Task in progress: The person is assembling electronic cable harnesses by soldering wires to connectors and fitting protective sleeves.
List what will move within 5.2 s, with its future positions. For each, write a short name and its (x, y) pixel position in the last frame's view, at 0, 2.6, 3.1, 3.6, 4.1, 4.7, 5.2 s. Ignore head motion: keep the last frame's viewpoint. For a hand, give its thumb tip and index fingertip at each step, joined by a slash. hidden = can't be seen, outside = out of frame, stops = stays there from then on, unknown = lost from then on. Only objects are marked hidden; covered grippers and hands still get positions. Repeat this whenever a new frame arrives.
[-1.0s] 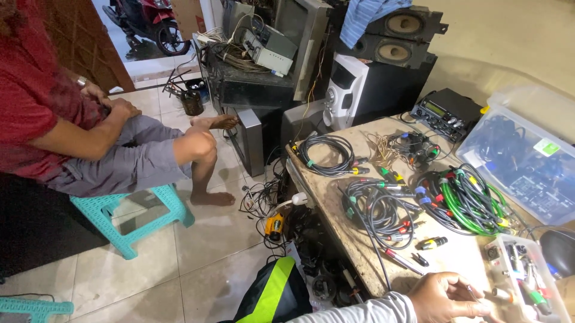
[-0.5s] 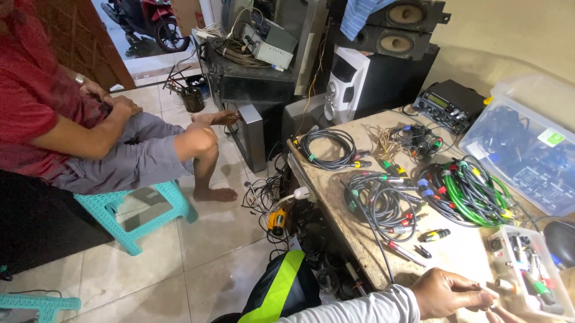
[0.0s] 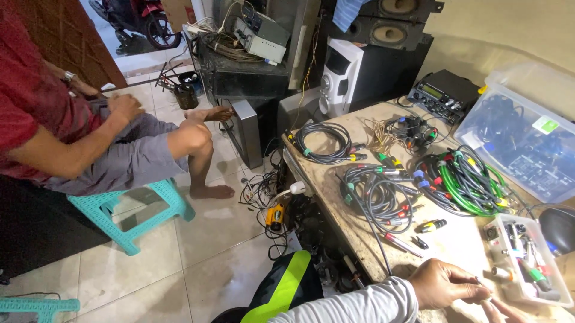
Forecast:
black cable with jack plug: (385, 260) (384, 267) outside outside outside outside outside
left hand: (485, 292)/(485, 287) (488, 298)/(488, 293) (480, 292)/(477, 288) (483, 297)/(482, 293) (485, 304)/(478, 289) (486, 295)/(477, 275) (484, 284)/(479, 272)

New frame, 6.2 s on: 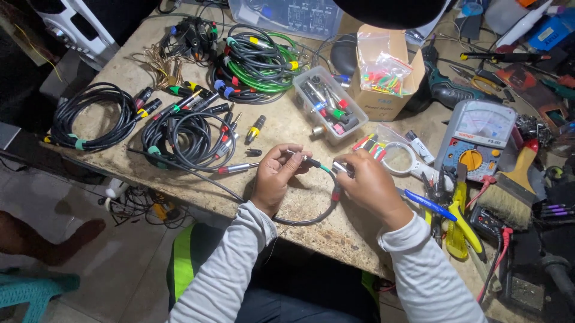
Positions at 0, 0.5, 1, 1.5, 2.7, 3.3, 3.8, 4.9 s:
silver connector barrel sleeve: (340, 167) (324, 150) (307, 155) (294, 143) hidden hidden hidden (285, 168)
left hand: (299, 152)/(301, 146) (304, 153)/(311, 146) (300, 152)/(302, 147) (286, 146)/(286, 140) (304, 157)/(305, 155) (304, 158)/(306, 156) (303, 156)/(306, 156) (279, 143)/(295, 145)
right hand: (341, 175)/(338, 161) (323, 160)/(333, 145) (310, 175)/(316, 152) (308, 177)/(309, 167) (315, 168)/(313, 164) (312, 167)/(311, 158) (310, 168)/(309, 161) (316, 163)/(317, 159)

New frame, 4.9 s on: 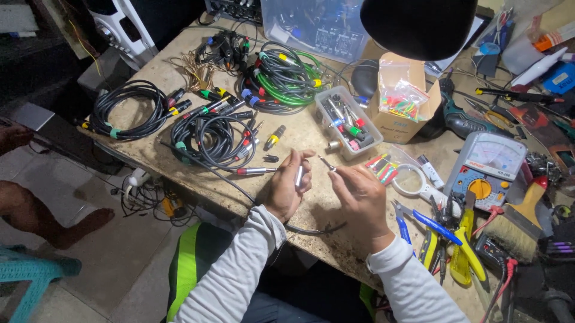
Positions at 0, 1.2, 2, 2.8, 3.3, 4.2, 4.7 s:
black cable with jack plug: (307, 232) (316, 235) (315, 234) (313, 234) (312, 234) (321, 234) (319, 235)
silver connector barrel sleeve: (299, 176) (300, 158) (304, 146) (302, 147) (303, 149) (326, 165) (323, 166)
left hand: (297, 152)/(311, 155) (292, 145)/(296, 144) (296, 137)/(301, 131) (294, 144)/(298, 137) (297, 146)/(298, 136) (323, 154)/(321, 144) (323, 162)/(319, 150)
right hand: (331, 173)/(332, 170) (343, 172)/(343, 168) (341, 174)/(343, 169) (340, 173)/(342, 168) (341, 174)/(342, 168) (337, 177)/(339, 174) (335, 177)/(337, 175)

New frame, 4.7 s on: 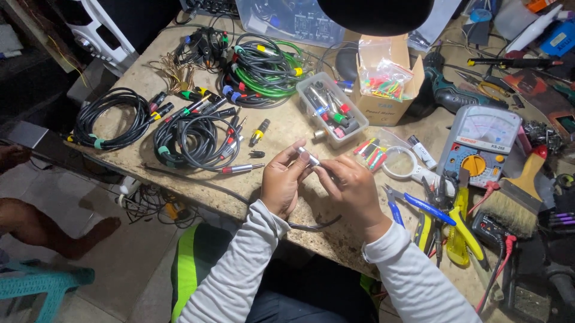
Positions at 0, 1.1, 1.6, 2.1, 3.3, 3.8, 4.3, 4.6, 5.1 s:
left hand: (307, 153)/(303, 141) (302, 153)/(301, 147) (301, 152)/(300, 148) (303, 152)/(302, 148) (305, 155)/(311, 156) stops
right hand: (317, 168)/(319, 165) (309, 169)/(311, 164) (307, 170)/(309, 166) (304, 171)/(306, 166) (307, 166)/(311, 159) stops

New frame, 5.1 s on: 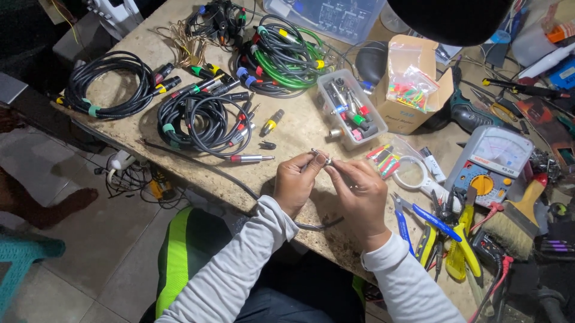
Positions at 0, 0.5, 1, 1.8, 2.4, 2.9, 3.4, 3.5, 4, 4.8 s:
silver connector barrel sleeve: hidden hidden hidden (301, 152) (321, 153) (322, 156) (319, 156) (320, 157) (321, 158) (315, 157)
left hand: (321, 156)/(325, 156) (322, 153)/(328, 155) (328, 148)/(333, 149) (298, 142)/(299, 135) (317, 146)/(310, 129) (319, 152)/(317, 140) (318, 153)/(315, 142) (319, 153)/(315, 142) (319, 152)/(316, 143) (313, 152)/(310, 144)
right hand: (327, 167)/(332, 160) (328, 167)/(330, 160) (337, 165)/(339, 159) (343, 166)/(346, 161) (335, 170)/(337, 167) (335, 171)/(336, 167) (331, 171)/(333, 166) (330, 170)/(332, 165) (328, 170)/(331, 166) (324, 171)/(328, 168)

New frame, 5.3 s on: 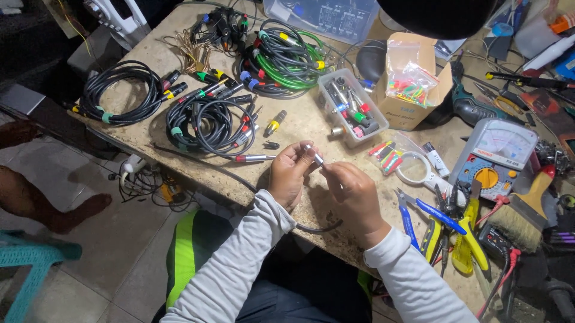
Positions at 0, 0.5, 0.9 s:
left hand: (314, 151)/(312, 145) (309, 148)/(308, 144) (298, 143)/(299, 142)

